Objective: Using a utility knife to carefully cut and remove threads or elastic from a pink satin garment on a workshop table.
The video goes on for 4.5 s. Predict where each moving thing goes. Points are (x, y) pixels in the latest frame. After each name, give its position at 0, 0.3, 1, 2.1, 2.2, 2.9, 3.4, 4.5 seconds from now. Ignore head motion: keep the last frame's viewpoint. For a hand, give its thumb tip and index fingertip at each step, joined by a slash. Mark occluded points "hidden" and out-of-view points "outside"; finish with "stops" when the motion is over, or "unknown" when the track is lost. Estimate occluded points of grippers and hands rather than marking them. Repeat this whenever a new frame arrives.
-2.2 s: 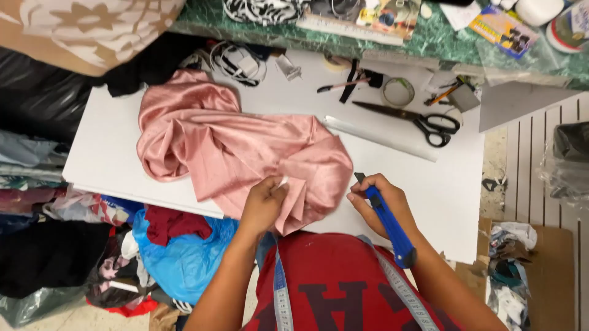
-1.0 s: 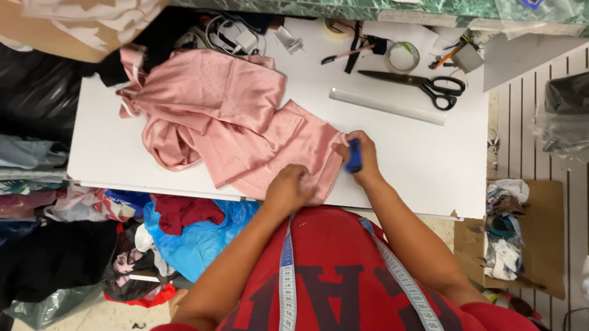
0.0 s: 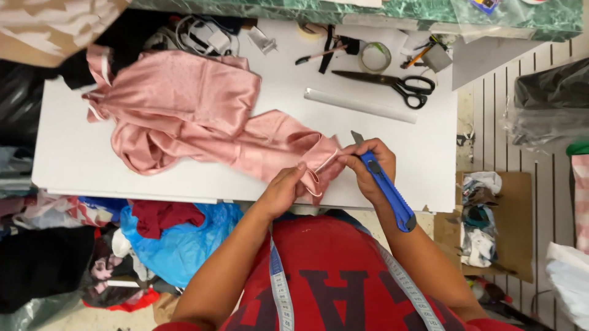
pink satin garment: (216, 138) (228, 140) (209, 142) (204, 139) (206, 139) (197, 139) (201, 139) (186, 136)
blue utility knife: (387, 186) (429, 169) (395, 199) (320, 177) (321, 175) (372, 173) (371, 173) (398, 233)
left hand: (307, 161)/(311, 190) (308, 167)/(324, 190) (247, 173)/(260, 179) (274, 166)/(299, 199) (282, 165)/(305, 199) (289, 143)/(287, 136) (308, 155)/(310, 148) (298, 151)/(306, 144)
right hand: (341, 157)/(359, 154) (375, 145)/(394, 142) (355, 183)/(366, 174) (314, 161)/(320, 146) (316, 161)/(325, 143) (328, 150)/(344, 134) (317, 142)/(337, 136) (346, 187)/(330, 180)

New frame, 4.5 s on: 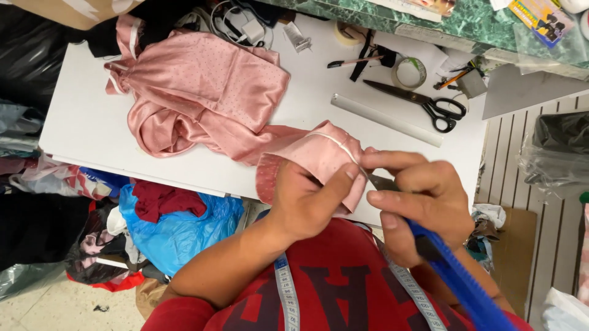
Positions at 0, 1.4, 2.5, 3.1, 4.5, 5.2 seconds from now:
pink satin garment: (230, 127) (231, 129) (238, 127) (234, 134) stops
blue utility knife: (451, 271) (446, 196) (454, 280) (443, 272) (495, 239) (473, 237)
left hand: (350, 163)/(357, 156) (342, 153)/(351, 153) (357, 168)/(345, 199) (375, 185)/(360, 228) (380, 201)/(374, 229) (365, 181)/(354, 195)
right hand: (393, 210)/(375, 198) (363, 143)/(392, 143) (411, 224)/(401, 213) (400, 222)/(422, 218) (434, 200)/(438, 159) (374, 176)/(412, 172)

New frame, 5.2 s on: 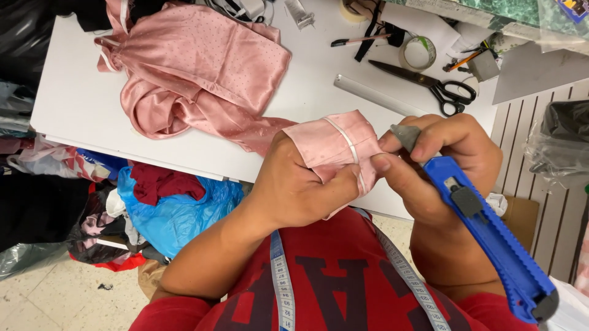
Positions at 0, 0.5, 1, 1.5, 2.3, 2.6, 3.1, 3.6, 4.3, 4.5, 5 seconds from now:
blue utility knife: (481, 225) (488, 230) (482, 227) (481, 231) (488, 225) (488, 226) (479, 220) (465, 164) (442, 241) (456, 245) (447, 250)
left hand: (368, 164)/(355, 179) (347, 176)/(358, 178) (342, 174)/(344, 174) (355, 168)/(355, 175) (351, 171)/(341, 172) (344, 169)/(344, 174) (361, 157)/(339, 168) (346, 126)/(357, 121) (371, 137)/(380, 140) (379, 159)/(411, 133) (385, 175)/(423, 129)
right hand: (377, 160)/(419, 155) (372, 160)/(419, 157) (370, 162)/(412, 155) (369, 159)/(411, 152) (380, 154)/(419, 146) (376, 158)/(416, 150) (370, 153)/(409, 145) (369, 100)/(405, 97) (399, 174)/(424, 164) (412, 188)/(441, 182) (419, 201)/(454, 211)

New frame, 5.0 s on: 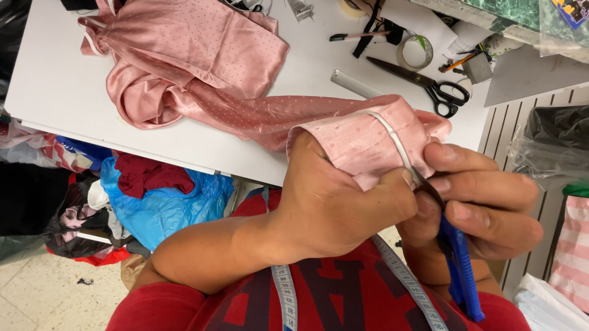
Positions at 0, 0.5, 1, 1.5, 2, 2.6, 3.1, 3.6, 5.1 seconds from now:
pink satin garment: (230, 101) (233, 99) (243, 102) (235, 101) (231, 105) (232, 105) (235, 102) (228, 104) (231, 111)
blue utility knife: (456, 252) (443, 252) (475, 265) (496, 218) (453, 175) (436, 186) (467, 255) (438, 259) (449, 269)
left hand: (394, 174)/(436, 129) (413, 184)/(441, 130) (406, 185)/(443, 135) (348, 158)/(337, 181) (348, 131)/(347, 144) (339, 123)/(323, 140) (358, 126)/(360, 139) (376, 166)/(383, 166) (397, 166)/(411, 169)
right hand: (427, 201)/(463, 212) (417, 206)/(457, 217) (459, 238)/(488, 241) (451, 147)/(462, 128) (362, 125)/(393, 123) (363, 116)/(393, 123) (404, 190)/(383, 164) (400, 198)/(424, 194) (418, 220)/(454, 217)

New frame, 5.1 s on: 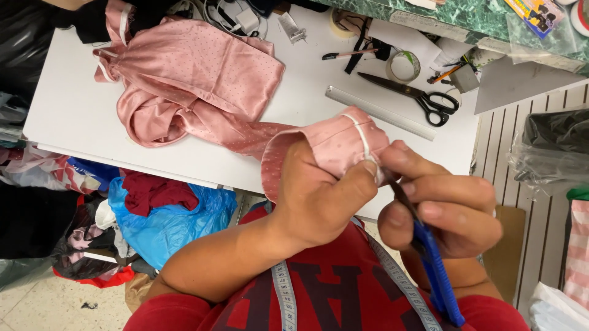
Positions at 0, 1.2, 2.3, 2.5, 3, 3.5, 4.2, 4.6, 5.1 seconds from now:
blue utility knife: (430, 256) (453, 264) (487, 237) (444, 189) (424, 196) (400, 201) (448, 255) (449, 253) (440, 260)
left hand: (374, 161)/(388, 165) (383, 179)/(387, 183) (365, 162)/(368, 175) (346, 146)/(368, 126) (332, 140)/(342, 146) (318, 145)/(319, 157) (358, 159)/(367, 147) (374, 167)/(395, 151) (371, 174)/(397, 142)
right hand: (401, 213)/(431, 207) (425, 218)/(442, 214) (480, 188)/(493, 163) (359, 144)/(386, 135) (357, 135)/(381, 140) (350, 138)/(371, 145) (408, 201)/(442, 196) (410, 200)/(442, 204) (397, 207)/(421, 204)

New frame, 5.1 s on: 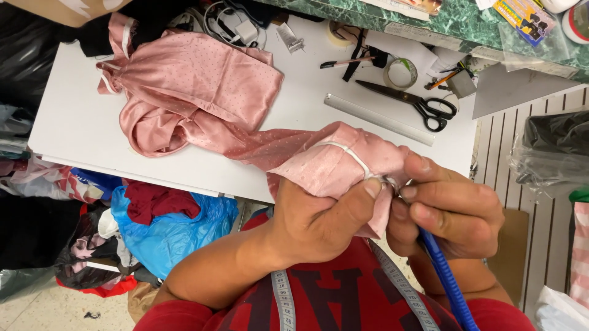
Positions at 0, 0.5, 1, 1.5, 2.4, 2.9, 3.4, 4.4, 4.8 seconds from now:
blue utility knife: (441, 267) (457, 258) (451, 266) (454, 202) (467, 259) (431, 256) (427, 252) (436, 272) (459, 276)
left hand: (371, 184)/(395, 152) (362, 175)/(374, 164) (366, 178)/(380, 164) (355, 157)/(364, 155) (339, 146)/(345, 169) (360, 162)/(376, 161) (371, 177)/(392, 157) (375, 182)/(406, 165) (381, 192)/(418, 169)
right hand: (397, 214)/(421, 211) (415, 214)/(432, 207) (406, 216)/(423, 209) (359, 152)/(391, 154) (404, 218)/(404, 193) (398, 201)/(428, 198) (398, 205)/(418, 202) (404, 223)/(417, 219) (430, 234)/(455, 231)

